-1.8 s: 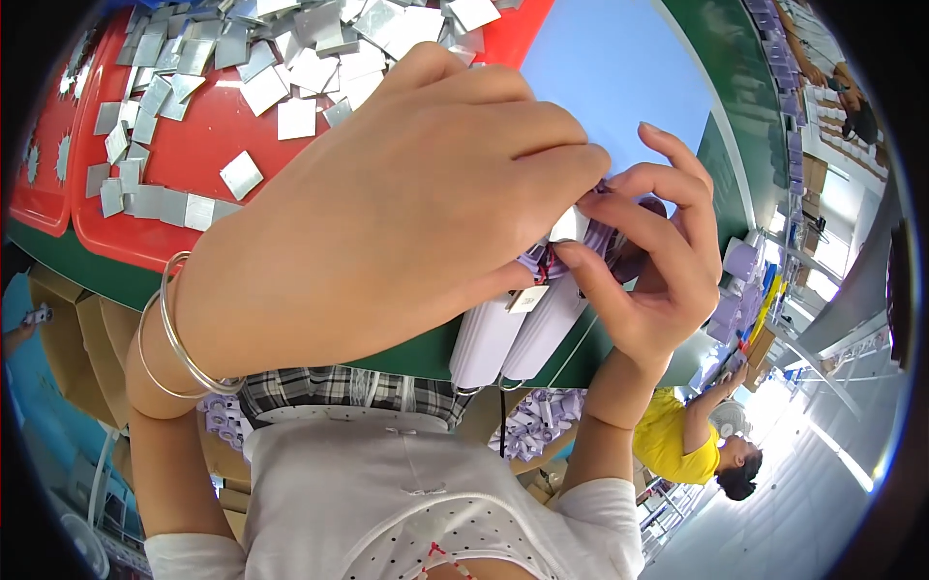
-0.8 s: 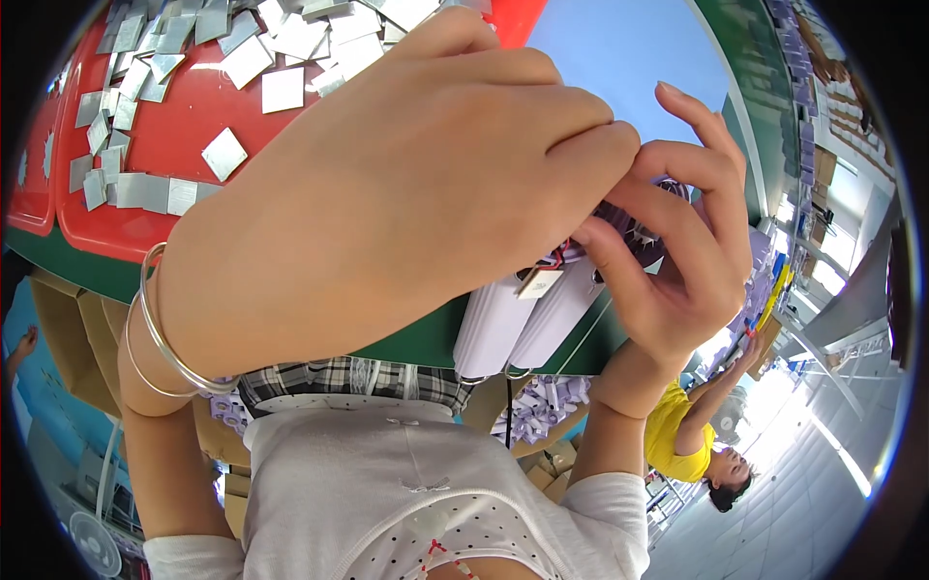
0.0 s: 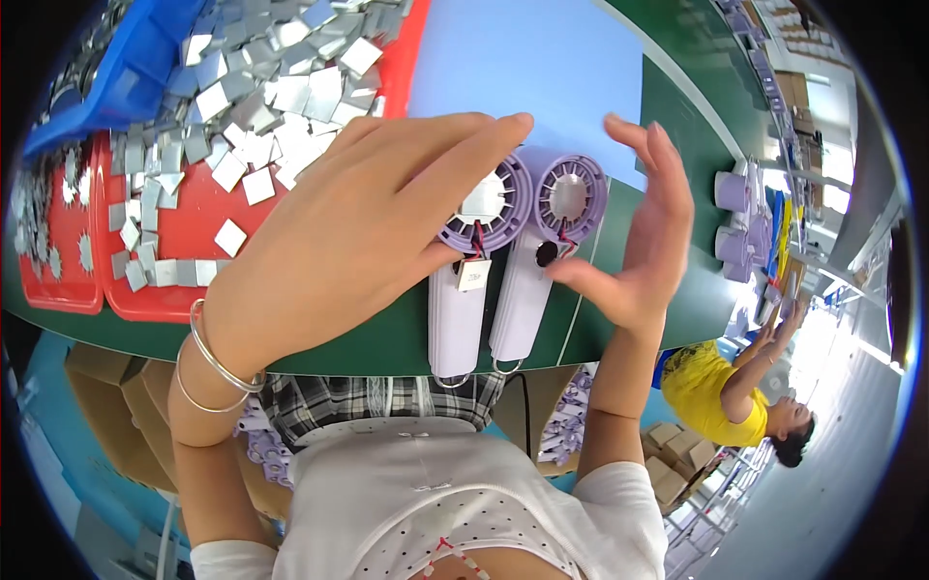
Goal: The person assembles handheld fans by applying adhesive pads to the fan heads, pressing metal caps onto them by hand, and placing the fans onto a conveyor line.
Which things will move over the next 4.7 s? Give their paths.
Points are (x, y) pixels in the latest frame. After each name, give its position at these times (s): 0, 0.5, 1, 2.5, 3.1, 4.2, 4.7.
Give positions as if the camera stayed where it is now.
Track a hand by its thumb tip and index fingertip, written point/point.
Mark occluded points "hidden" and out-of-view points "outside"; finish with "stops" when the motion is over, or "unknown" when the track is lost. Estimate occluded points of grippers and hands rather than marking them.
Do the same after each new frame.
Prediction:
small blue adhesive pad: hidden (634, 183) (639, 183) (414, 264) (537, 246) (571, 210) (578, 208)
left hand: (428, 251)/(519, 140) (463, 370)/(508, 333) (464, 363)/(502, 324) (382, 240)/(375, 230) (452, 317)/(476, 262) (480, 371)/(506, 342) (483, 370)/(509, 341)
right hand: (524, 266)/(617, 126) (642, 175)/(657, 157) (636, 194)/(644, 183) (486, 303)/(510, 303) (556, 259)/(581, 253) (571, 213)/(579, 212) (577, 209)/(585, 207)

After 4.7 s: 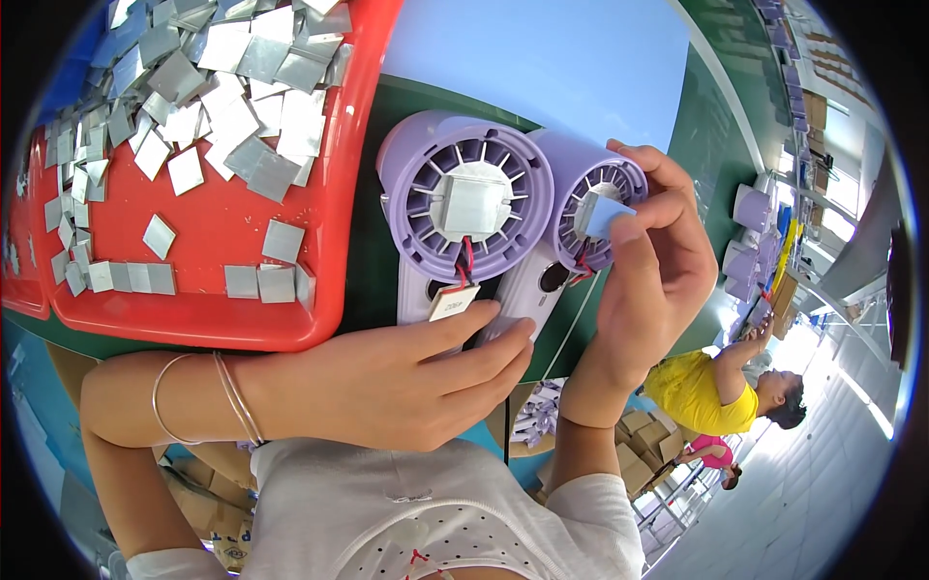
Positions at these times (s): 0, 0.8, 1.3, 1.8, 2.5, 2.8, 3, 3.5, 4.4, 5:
small blue adhesive pad: (608, 219) (606, 215) (583, 208) stops
small blue adhesive pad: hidden hidden hidden (655, 181) (669, 190) (636, 319) (498, 365) (519, 326) (540, 225) (498, 208)
left hand: (464, 389)/(497, 357) (463, 393)/(495, 360) (455, 382)/(480, 362) (455, 381)/(481, 359) (460, 383)/(486, 358) (465, 427)/(497, 413) (459, 377)/(489, 325) (444, 338)/(476, 320) (459, 409)/(490, 385) (439, 398)/(462, 371)
right hand: (605, 219)/(616, 219) (585, 216)/(618, 222) (606, 191)/(632, 153) (650, 199)/(668, 176) (682, 208)/(685, 205) (646, 314)/(683, 311) (514, 363)/(600, 356) (528, 333)/(639, 264) (551, 248)/(575, 235) (510, 225)/(529, 220)

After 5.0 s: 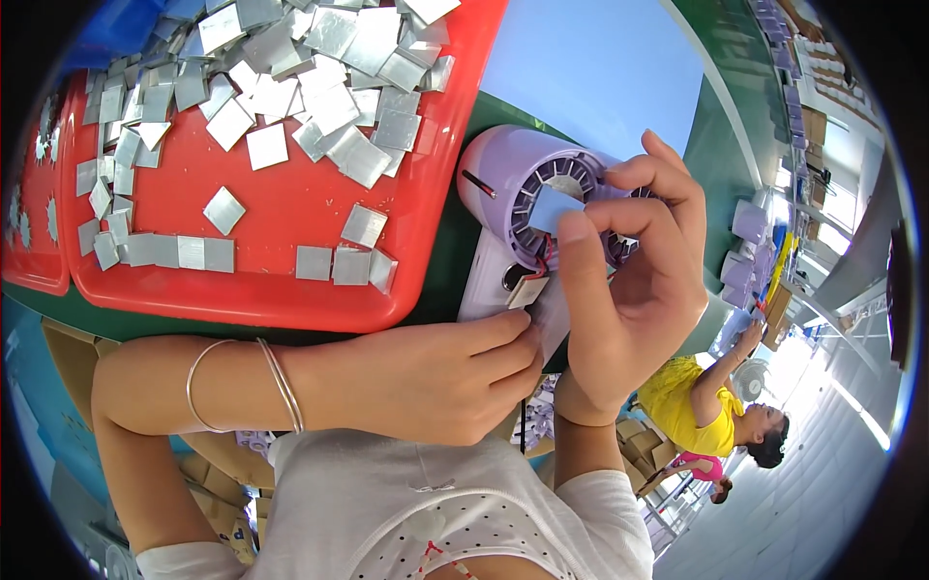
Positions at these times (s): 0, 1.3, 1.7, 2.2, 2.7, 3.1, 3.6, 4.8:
small blue adhesive pad: (555, 212) (568, 209) (550, 193) stops
white wired cooling chip: (612, 271) (612, 271) (612, 271) (612, 271) (650, 282) (641, 274) (651, 265) (641, 215)
left hand: (478, 385)/(499, 359) (482, 383)/(502, 359) (482, 387)/(509, 359) (481, 379)/(503, 356) (576, 298)/(631, 274) (594, 250)/(588, 248) (588, 259)/(587, 251) (506, 379)/(538, 337)
right hand: (566, 226)/(581, 223) (571, 226)/(585, 228) (616, 252)/(638, 240) (614, 284)/(639, 262) (627, 279)/(647, 269) (622, 283)/(642, 268) (626, 266)/(662, 257) (622, 234)/(643, 202)

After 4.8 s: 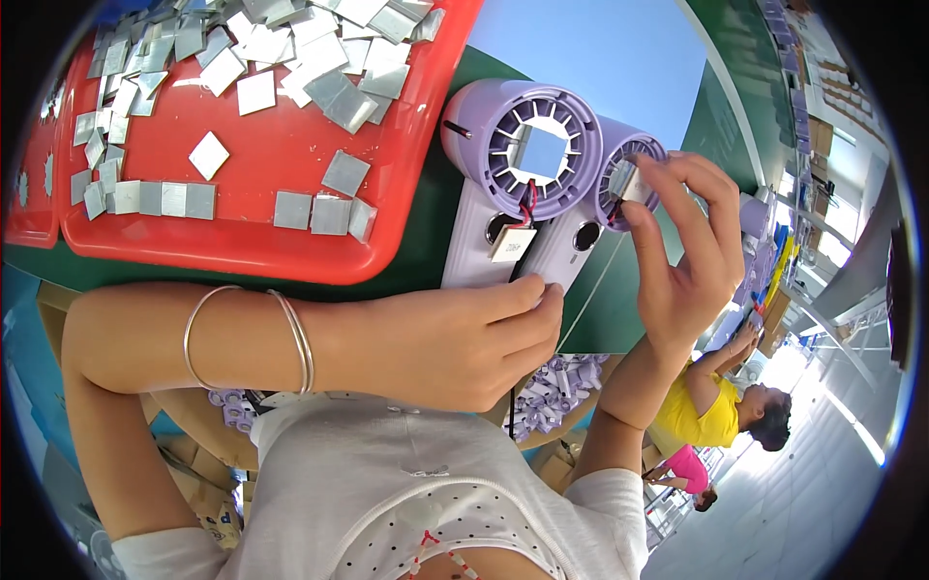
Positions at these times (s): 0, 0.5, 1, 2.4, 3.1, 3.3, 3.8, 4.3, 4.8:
right hand: (619, 205)/(640, 169) (633, 203)/(665, 174) (629, 189)/(664, 206) (635, 187)/(651, 206) (635, 185)/(650, 196) (634, 186)/(651, 198) (635, 183)/(651, 195) (626, 190)/(654, 196) (637, 207)/(654, 168)

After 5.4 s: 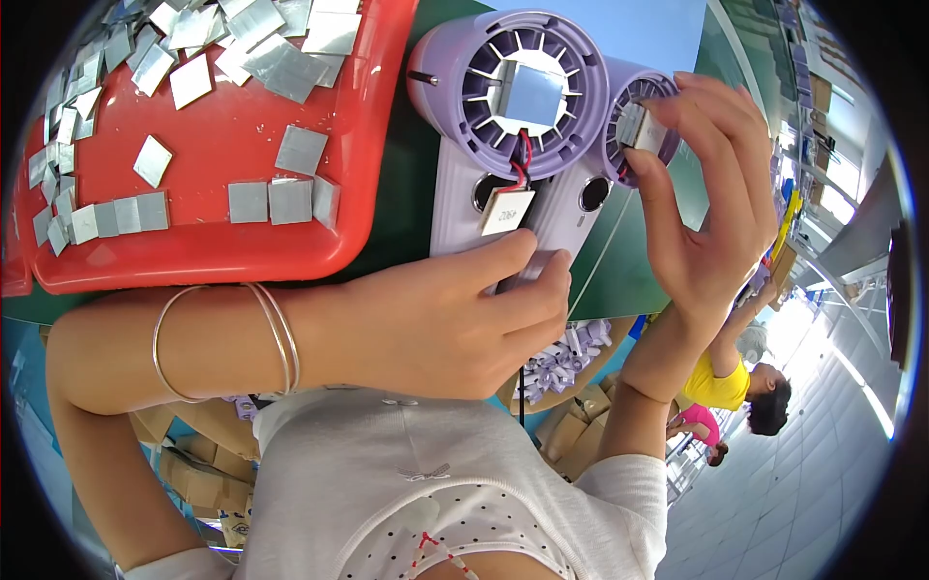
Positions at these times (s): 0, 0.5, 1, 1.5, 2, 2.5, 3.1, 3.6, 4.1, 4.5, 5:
white wired cooling chip: (507, 212) (507, 212) (507, 212) (507, 212) (507, 212) (507, 212) (507, 212) (507, 212) (507, 212) (507, 212) (521, 196)
left hand: (496, 327)/(518, 287) (496, 328)/(524, 289) (492, 333)/(519, 292) (496, 333)/(521, 291) (495, 333)/(522, 290) (491, 326)/(523, 288) (493, 323)/(522, 288) (494, 326)/(518, 293) (493, 325)/(520, 291) (492, 325)/(519, 291) (486, 330)/(500, 304)
right hand: (633, 145)/(661, 109) (662, 152)/(695, 149) (628, 131)/(662, 171) (649, 160)/(679, 114) (639, 161)/(653, 117) (631, 158)/(644, 118) (658, 158)/(676, 106) (621, 177)/(644, 73) (617, 168)/(642, 76) (634, 190)/(658, 74) (534, 249)/(480, 219)

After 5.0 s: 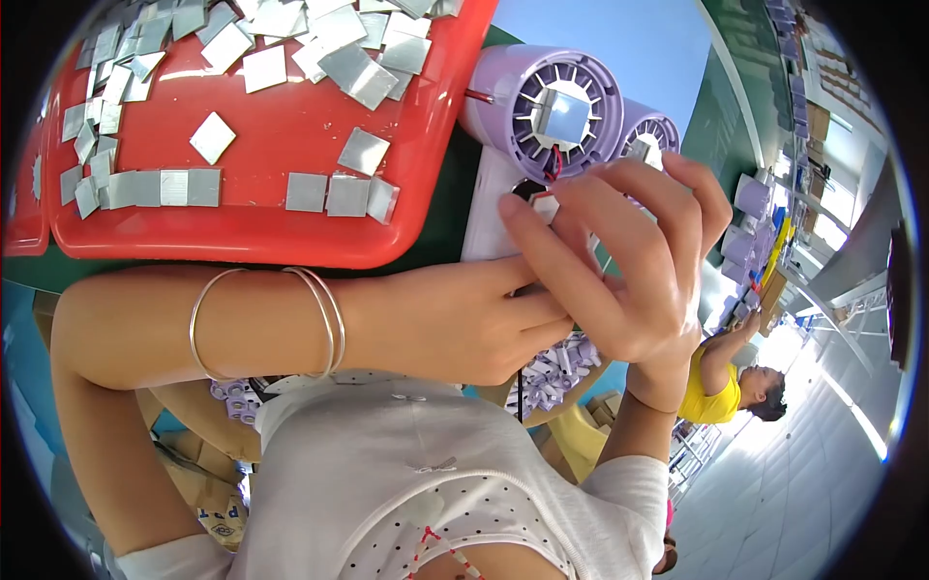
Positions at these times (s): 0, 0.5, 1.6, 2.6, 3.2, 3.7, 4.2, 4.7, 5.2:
white wired cooling chip: (544, 207) (602, 159) (600, 124) (606, 114) (589, 116) (583, 121) (527, 119) (510, 116) (510, 116)
left hand: (500, 329)/(514, 306) (505, 329)/(544, 297) (516, 328)/(556, 294) (509, 328)/(550, 296) (517, 326)/(526, 304) (510, 329)/(541, 295) (503, 326)/(532, 289) (491, 312)/(534, 287) (492, 316)/(528, 289)
right hand: (553, 253)/(516, 222) (559, 169)/(612, 142) (594, 138)/(606, 94) (602, 117)/(645, 147) (562, 109)/(610, 153) (594, 143)/(606, 100) (546, 148)/(567, 98) (716, 75)/(724, 61) (691, 38)/(692, 38)

